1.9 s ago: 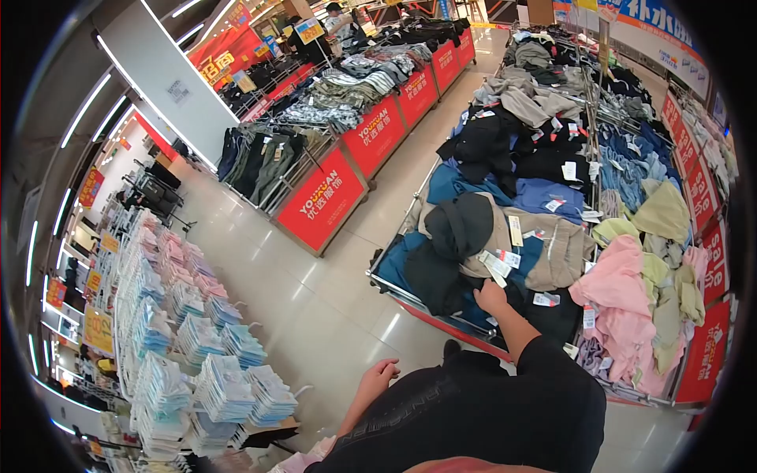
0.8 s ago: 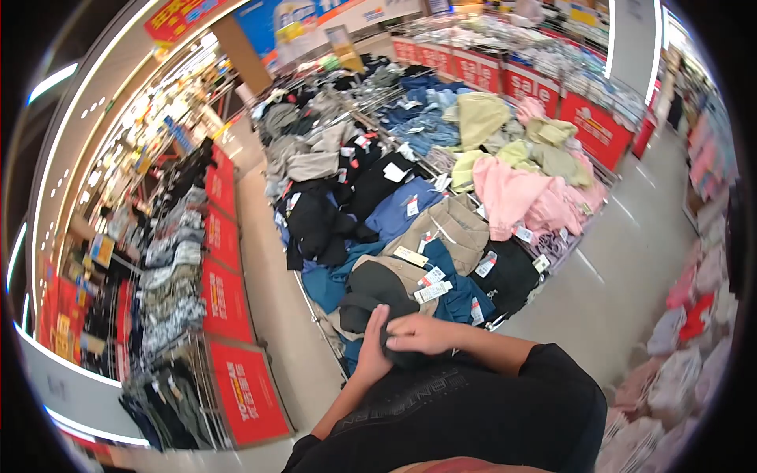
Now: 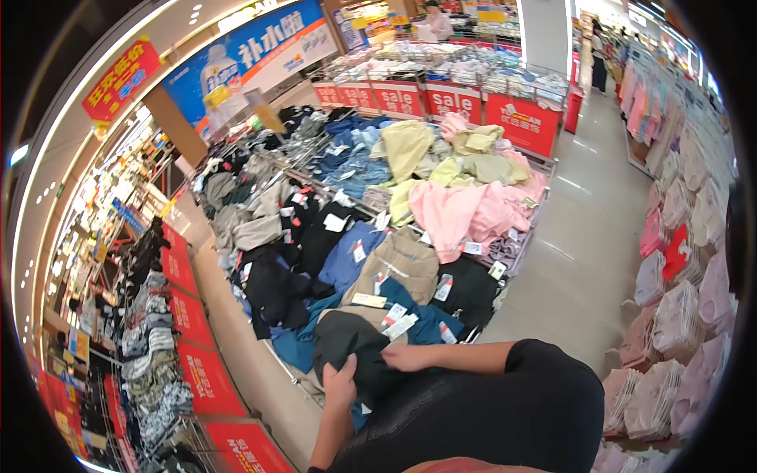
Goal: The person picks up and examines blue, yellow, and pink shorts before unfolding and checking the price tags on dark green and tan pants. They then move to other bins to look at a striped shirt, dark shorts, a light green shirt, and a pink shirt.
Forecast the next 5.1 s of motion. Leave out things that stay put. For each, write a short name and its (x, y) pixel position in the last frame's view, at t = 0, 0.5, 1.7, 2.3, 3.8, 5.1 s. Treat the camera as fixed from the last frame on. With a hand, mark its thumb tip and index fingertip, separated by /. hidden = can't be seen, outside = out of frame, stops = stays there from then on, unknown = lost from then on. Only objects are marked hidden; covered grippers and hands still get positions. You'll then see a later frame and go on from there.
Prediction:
dark green pants: (364, 361) (403, 298) stops
left hand: (350, 354)/(348, 339) (394, 295)/(380, 271) (418, 311)/(420, 314) (397, 322)/(394, 315) (404, 342)/(390, 324) (391, 333)/(413, 338)
right hand: (373, 360)/(375, 363) (425, 337)/(416, 338) (425, 323)/(401, 307) (422, 319)/(406, 285) (426, 315)/(403, 307) (430, 307)/(413, 306)

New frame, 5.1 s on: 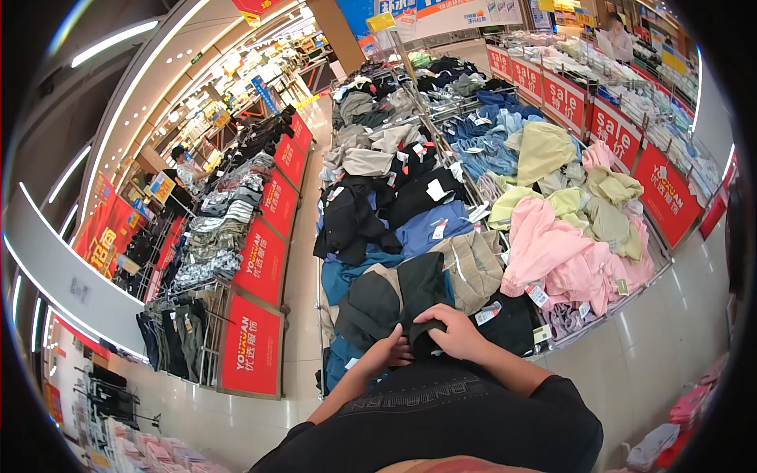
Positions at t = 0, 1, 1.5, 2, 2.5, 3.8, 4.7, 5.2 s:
dark green pants: (421, 302) (382, 340) (397, 311) (406, 304) (433, 312) (404, 311) stops
left hand: (398, 327)/(415, 342) (315, 336)/(334, 322) (250, 311)/(273, 298) (274, 285)/(292, 282) (427, 338)/(420, 305) (417, 325)/(420, 316) (417, 322)/(414, 338) (419, 325)/(420, 337)
right hand: (435, 332)/(422, 321) (437, 341)/(431, 331) (523, 265)/(520, 261) (545, 262)/(546, 261) (469, 280)/(453, 281) (429, 314)/(426, 319) (431, 316)/(431, 323) (431, 319)/(433, 326)

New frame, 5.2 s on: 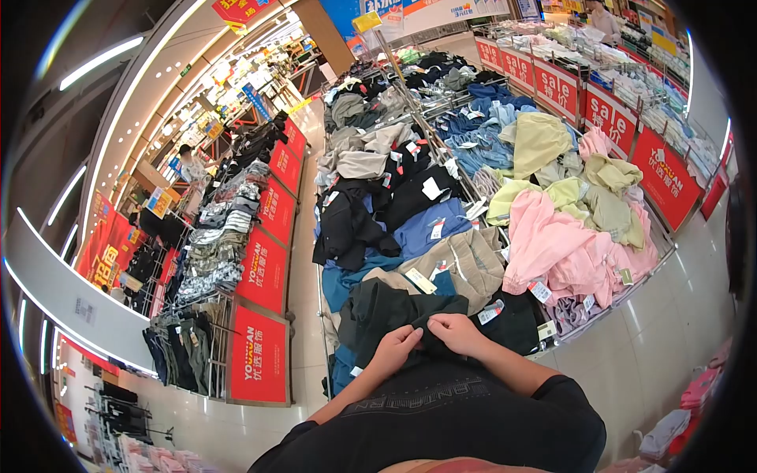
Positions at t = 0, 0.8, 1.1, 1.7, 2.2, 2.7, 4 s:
dark green pants: (402, 313) (402, 314) (401, 314) (393, 319) (405, 332) (409, 335) (371, 315)
left hand: (419, 332)/(421, 344) (425, 338)/(423, 337) (420, 339)/(417, 341) (404, 342)/(406, 331) (367, 334)/(369, 318) (375, 332)/(383, 322) (231, 334)/(239, 347)
right hand: (431, 325)/(434, 332) (430, 339)/(425, 332) (429, 337)/(424, 332) (424, 344)/(416, 332) (460, 310)/(450, 301) (452, 312)/(439, 304) (501, 248)/(499, 244)

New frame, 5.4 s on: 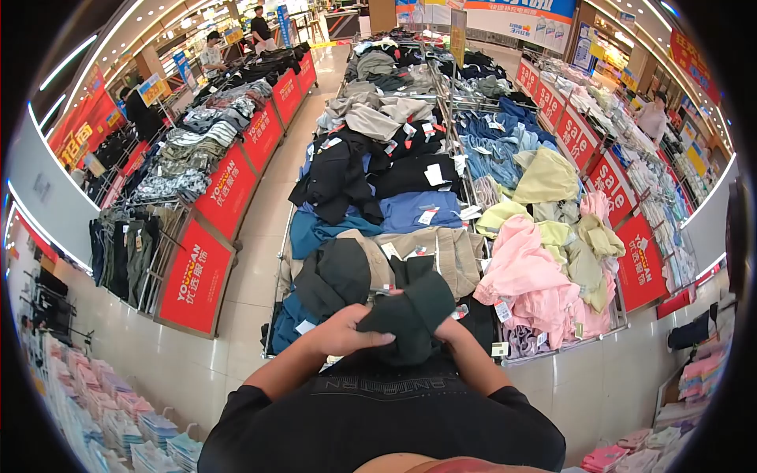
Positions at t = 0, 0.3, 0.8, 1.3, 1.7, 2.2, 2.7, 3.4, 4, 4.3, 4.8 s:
dark green pants: (408, 317) (392, 307) (393, 309) (382, 323) (368, 321) (360, 313) (362, 307) (377, 297) (377, 292) (375, 290) (357, 288)
left hand: (389, 338)/(397, 332) (378, 326)/(387, 320) (362, 296)/(366, 264) (365, 313)/(373, 296) (337, 307)/(349, 294) (334, 296)/(346, 279) (339, 308)/(354, 287) (287, 282)/(302, 264) (384, 314)/(367, 272) (373, 297)/(374, 280) (274, 234)/(277, 220)
right hand: (409, 304)/(398, 289) (400, 330)/(388, 313) (422, 300)/(420, 284) (381, 321)/(386, 296) (393, 315)/(384, 303) (375, 310)/(376, 279) (366, 318)/(361, 298) (482, 273)/(471, 263) (374, 294)/(375, 285) (369, 303)/(375, 270) (422, 305)/(426, 300)

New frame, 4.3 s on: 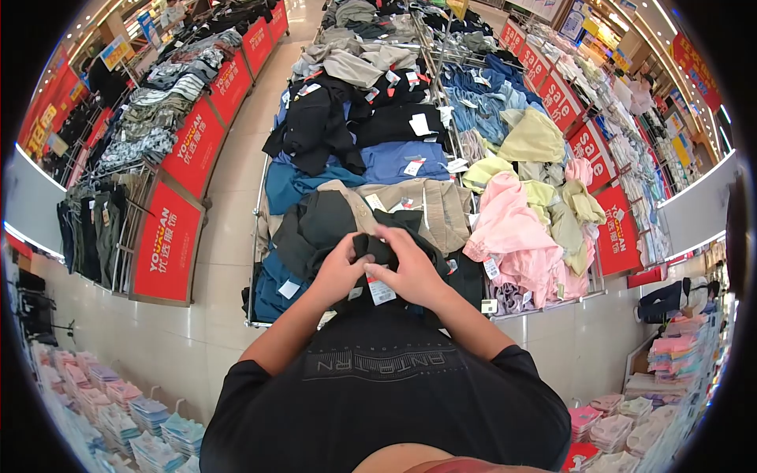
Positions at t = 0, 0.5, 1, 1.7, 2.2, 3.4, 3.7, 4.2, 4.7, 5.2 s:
dark green pants: (376, 251) (354, 248) (362, 237) (378, 238) (375, 261) (359, 282) (339, 287) (312, 273) (305, 289) (274, 277)
left hand: (372, 258)/(371, 238) (259, 192)/(262, 176) (226, 188)/(230, 178) (202, 210)/(209, 202) (304, 240)/(317, 240) (347, 261)/(353, 260) (322, 268)/(330, 263) (238, 266)/(247, 254) (275, 270)/(284, 256) (298, 275)/(303, 267)
right hand: (373, 266)/(378, 229) (420, 263)/(421, 258) (477, 241)/(479, 246) (548, 208)/(535, 211) (494, 222)/(491, 225) (370, 275)/(363, 277) (357, 268)/(354, 264) (306, 289)/(310, 281) (399, 263)/(405, 259) (415, 237)/(425, 242)

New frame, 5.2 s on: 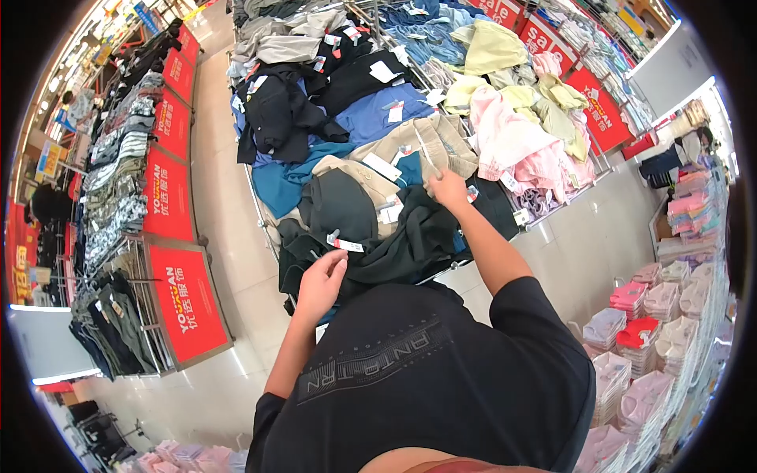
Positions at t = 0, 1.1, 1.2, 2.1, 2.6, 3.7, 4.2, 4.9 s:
tan pants: (431, 149) (386, 206) (383, 207) (382, 215) (375, 233) (369, 229) (368, 233) (357, 206)
left hand: (343, 263)/(343, 253) (349, 227)/(360, 223) (349, 241)/(355, 232) (344, 240)/(352, 234) (347, 234)/(354, 224) (325, 246)/(345, 232) (337, 239)/(349, 229) (208, 260)/(214, 236)
right hand: (430, 177)/(440, 179) (361, 268)/(349, 253) (373, 266)/(355, 247) (370, 240)/(366, 233) (401, 200)/(396, 186) (388, 237)/(369, 220) (379, 244)/(361, 206) (482, 143)/(490, 139)

